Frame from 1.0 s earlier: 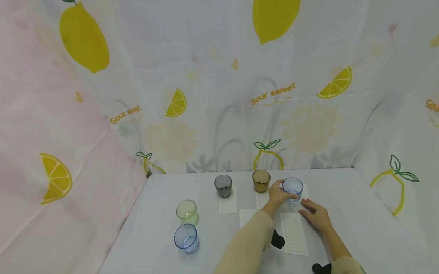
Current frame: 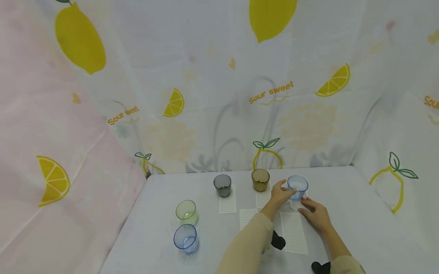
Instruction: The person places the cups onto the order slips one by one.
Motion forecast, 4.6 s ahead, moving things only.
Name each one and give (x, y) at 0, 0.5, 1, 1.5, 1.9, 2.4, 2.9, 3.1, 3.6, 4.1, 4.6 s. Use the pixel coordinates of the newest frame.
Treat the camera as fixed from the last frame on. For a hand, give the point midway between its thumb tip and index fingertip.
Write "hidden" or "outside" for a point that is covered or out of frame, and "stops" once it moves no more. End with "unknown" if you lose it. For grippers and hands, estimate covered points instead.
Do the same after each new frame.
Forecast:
left hand: (288, 186) (290, 185) (289, 190) (291, 191) (283, 194) (266, 195) (234, 196) (218, 198) (178, 210) (156, 228) (154, 235)
right hand: (298, 206) (298, 206) (298, 206) (298, 206) (298, 206) (296, 205) (298, 207) (299, 207) (295, 208) (271, 221) (250, 239)

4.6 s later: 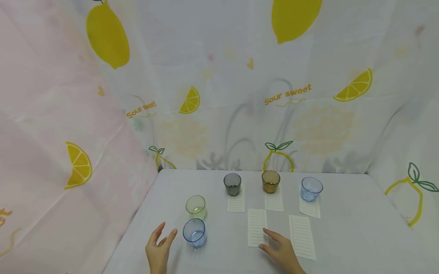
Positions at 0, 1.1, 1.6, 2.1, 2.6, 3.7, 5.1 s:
blue glass cup: (195, 232) (195, 232) (195, 232) (195, 232) (195, 232) (195, 231) (205, 228)
left hand: (165, 226) (180, 227) (184, 226) (186, 227) (187, 229) (190, 233) (200, 228)
right hand: (257, 238) (253, 246) (251, 247) (251, 246) stops

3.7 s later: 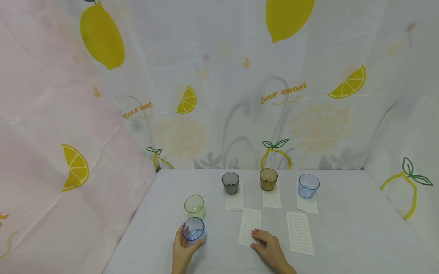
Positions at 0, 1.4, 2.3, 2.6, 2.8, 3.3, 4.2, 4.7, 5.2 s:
blue glass cup: (194, 231) (204, 227) (220, 221) (224, 218) (226, 217) (233, 215) (243, 217) stops
left hand: (189, 232) (198, 227) (215, 222) (219, 219) (221, 218) (228, 216) (238, 217) (241, 216) (241, 219)

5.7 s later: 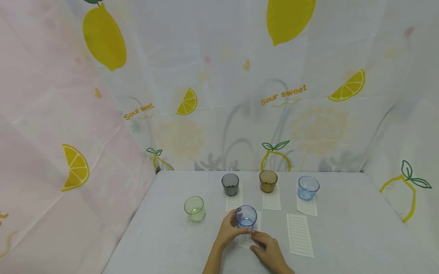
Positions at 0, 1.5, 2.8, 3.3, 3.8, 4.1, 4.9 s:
right hand: (246, 243) (247, 242) (250, 243) (252, 245) stops

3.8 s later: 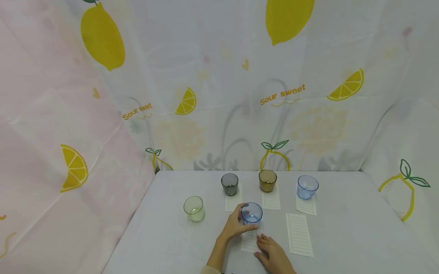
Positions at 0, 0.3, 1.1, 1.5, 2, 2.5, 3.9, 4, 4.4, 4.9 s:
left hand: (249, 216) (250, 218) (248, 217) (226, 213) (186, 211) (178, 212) (188, 210) stops
right hand: (252, 250) (252, 249) (250, 248) (252, 248) (271, 244) (298, 247) (300, 254) stops

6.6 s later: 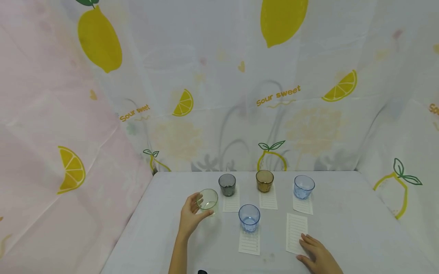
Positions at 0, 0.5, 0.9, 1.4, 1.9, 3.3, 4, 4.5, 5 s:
green glass cup: (208, 202) (213, 200) (221, 199) (234, 196) (248, 193) (276, 205) (287, 211) (291, 218) (294, 220)
left hand: (201, 202) (207, 200) (216, 199) (229, 197) (242, 194) (271, 204) (282, 212) (288, 216) (290, 220)

